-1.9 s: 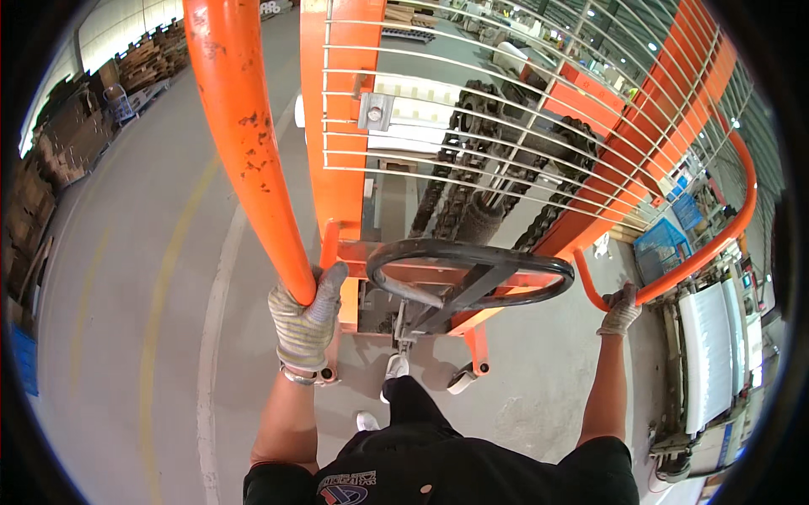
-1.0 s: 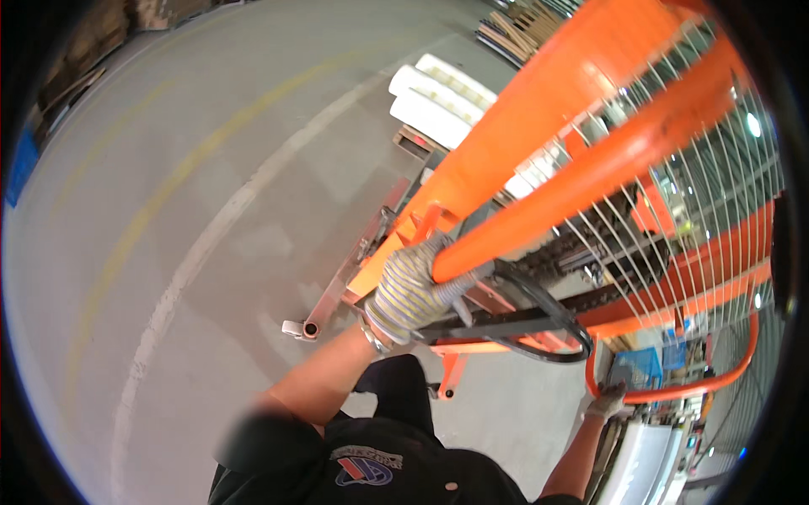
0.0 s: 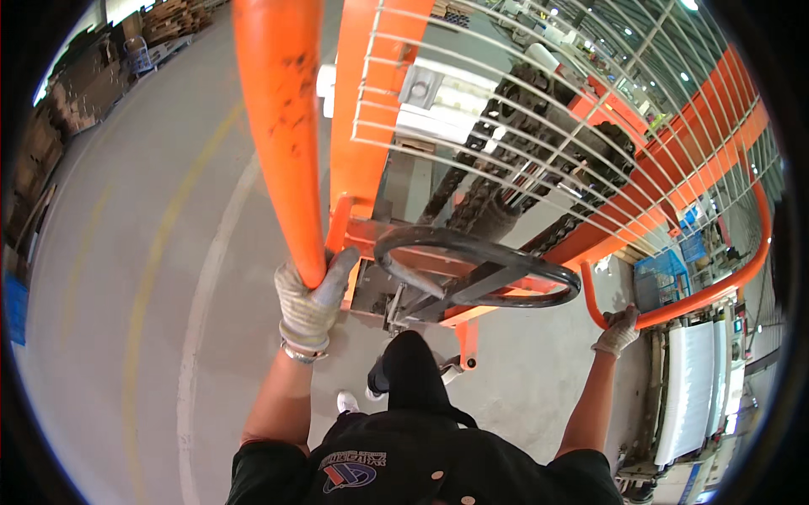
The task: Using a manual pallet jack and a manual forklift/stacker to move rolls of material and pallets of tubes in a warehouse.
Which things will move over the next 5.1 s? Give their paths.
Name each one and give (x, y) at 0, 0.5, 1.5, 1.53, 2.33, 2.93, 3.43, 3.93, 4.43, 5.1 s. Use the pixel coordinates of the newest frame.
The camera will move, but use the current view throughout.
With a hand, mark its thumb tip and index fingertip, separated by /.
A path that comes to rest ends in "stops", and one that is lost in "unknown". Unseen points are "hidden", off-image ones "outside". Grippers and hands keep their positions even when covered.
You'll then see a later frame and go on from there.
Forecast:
orange manual stacker: (487, 221) (483, 224) (496, 215) (497, 214) (481, 208) (484, 199) (484, 197) (486, 198) (477, 196) (470, 199)
left hand: (348, 253)/(331, 269) (340, 253)/(326, 271) (360, 258)/(350, 272) (355, 258)/(346, 274) (347, 255)/(330, 280) (348, 257)/(337, 273) (349, 250)/(336, 269) (363, 252)/(348, 269) (350, 248)/(330, 266) (328, 331)/(317, 266)
right hand: (633, 302)/(628, 313) (633, 303)/(628, 314) (634, 301)/(630, 310) (633, 300)/(629, 312) (632, 298)/(628, 306) (626, 294)/(623, 301) (632, 297)/(626, 305) (628, 290)/(625, 298) (627, 291)/(624, 299) (579, 349)/(578, 356)

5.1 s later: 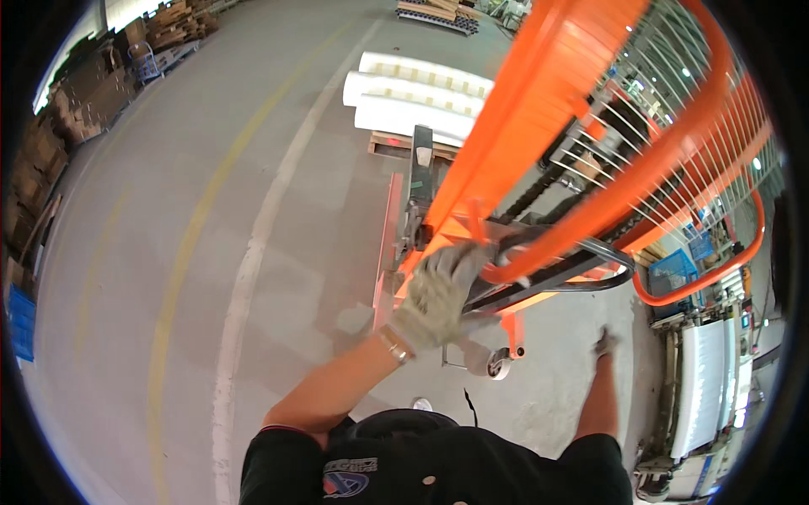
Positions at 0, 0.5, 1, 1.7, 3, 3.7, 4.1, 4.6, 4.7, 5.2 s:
orange manual stacker: (525, 202) (524, 235) (524, 235) (524, 235) (483, 220) (497, 193) stops
left hand: (480, 307)/(470, 252) (301, 292)/(303, 283) (246, 203)/(242, 203) (305, 121)/(301, 124) (336, 123)/(335, 126) (359, 132)/(358, 136) (348, 115)/(345, 119) (292, 110)/(287, 114) (297, 105)/(291, 110) (314, 80)/(310, 85)
right hand: (611, 326)/(610, 334) (405, 346)/(409, 354) (350, 233)/(351, 240) (378, 184)/(377, 191) (406, 203)/(410, 220) (433, 234)/(441, 253) (441, 230)/(447, 235) (366, 169)/(369, 180) (360, 149)/(360, 161) (374, 116)/(371, 119)

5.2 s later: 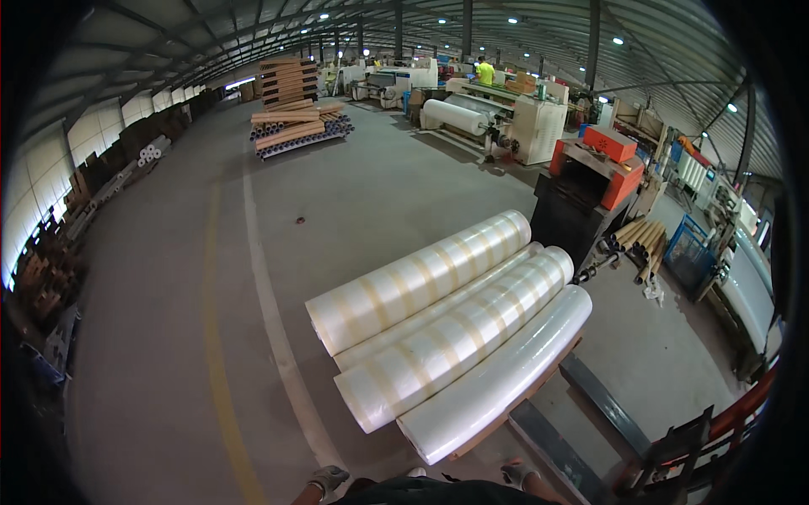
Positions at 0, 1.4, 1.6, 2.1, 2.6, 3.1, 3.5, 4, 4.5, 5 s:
left hand: (350, 476)/(344, 477) (334, 408)/(332, 408) (318, 413)/(320, 410) (320, 405)/(320, 406) (324, 387)/(323, 388) (336, 381)/(334, 383) (313, 392)/(325, 390) (315, 394)/(324, 392) (332, 390)/(328, 391) (328, 400)/(331, 400)
right hand: (501, 467)/(499, 470) (470, 460)/(472, 455) (467, 441)/(472, 442) (457, 438)/(466, 437) (432, 414)/(444, 415) (382, 316)/(389, 298) (297, 303)/(303, 277) (297, 301)/(305, 277) (295, 310)/(293, 282) (409, 337)/(387, 298)

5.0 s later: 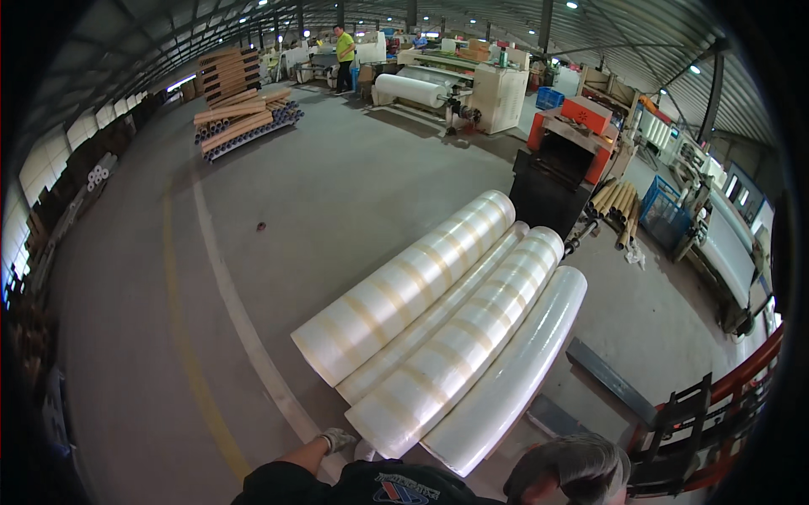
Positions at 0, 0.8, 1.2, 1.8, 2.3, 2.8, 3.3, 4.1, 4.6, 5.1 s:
left hand: (349, 443)/(351, 441) (393, 378)/(385, 353) (375, 388)/(367, 379) (384, 420)/(379, 419) (384, 429)/(376, 424) (388, 434)/(380, 405) (383, 440)/(382, 409) (387, 444)/(388, 415) (431, 462)/(422, 444) outside
right hand: outside/(553, 502) (453, 429)/(447, 427) (412, 412)/(408, 412) (442, 441)/(437, 443) (443, 428)/(443, 427) (434, 405)/(442, 407) (435, 375)/(434, 378) (443, 446)/(440, 450) outside unknown

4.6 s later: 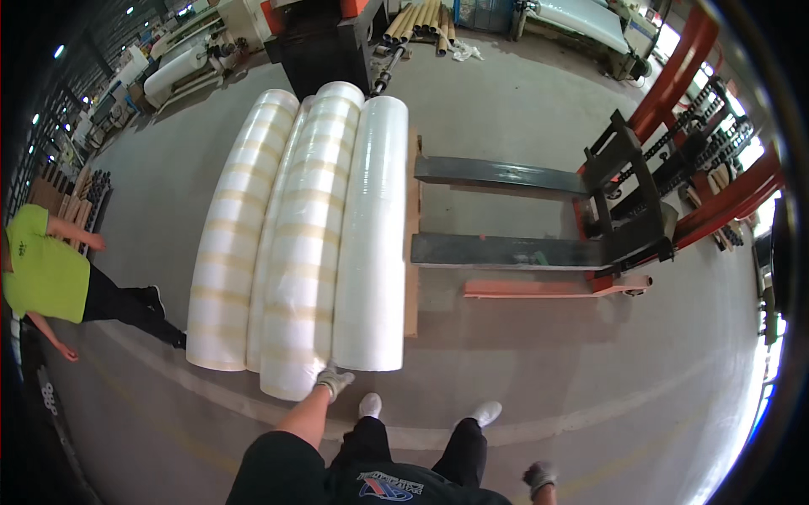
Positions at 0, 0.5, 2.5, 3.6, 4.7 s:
left hand: (347, 378)/(330, 365) (465, 412)/(443, 407) (645, 244)/(644, 250) (520, 106)/(517, 110) (390, 97)/(402, 111)
right hand: (538, 459)/(534, 463) (632, 438)/(630, 440) (645, 116)/(644, 117) (477, 41)/(476, 44) (360, 79)/(361, 80)

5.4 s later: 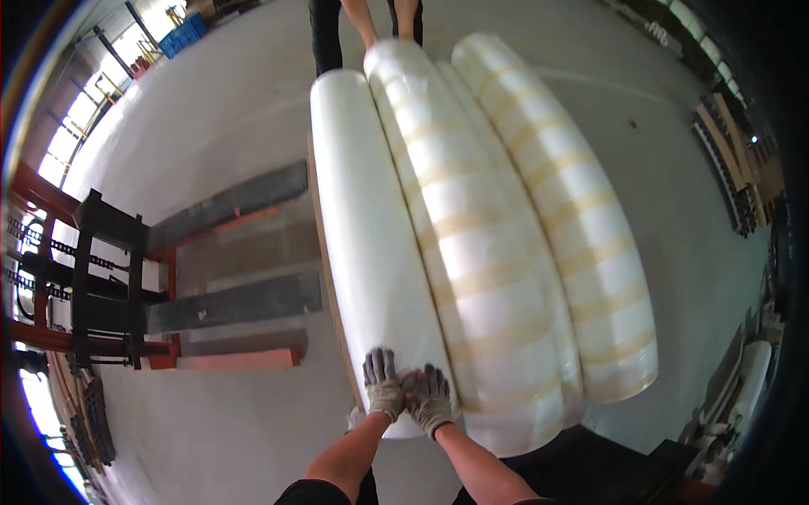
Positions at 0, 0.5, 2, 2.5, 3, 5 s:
white film roll with tape stripes: (464, 221) (459, 251) (473, 275) (472, 256) (415, 232) (201, 297)
left hand: (412, 373)/(387, 348) (415, 394)/(398, 384) (503, 432)/(510, 431) (503, 440)/(507, 437) (449, 486)/(459, 467) (202, 460)/(191, 450)
right hand: (407, 395)/(418, 372) (518, 434)/(512, 434) unknown

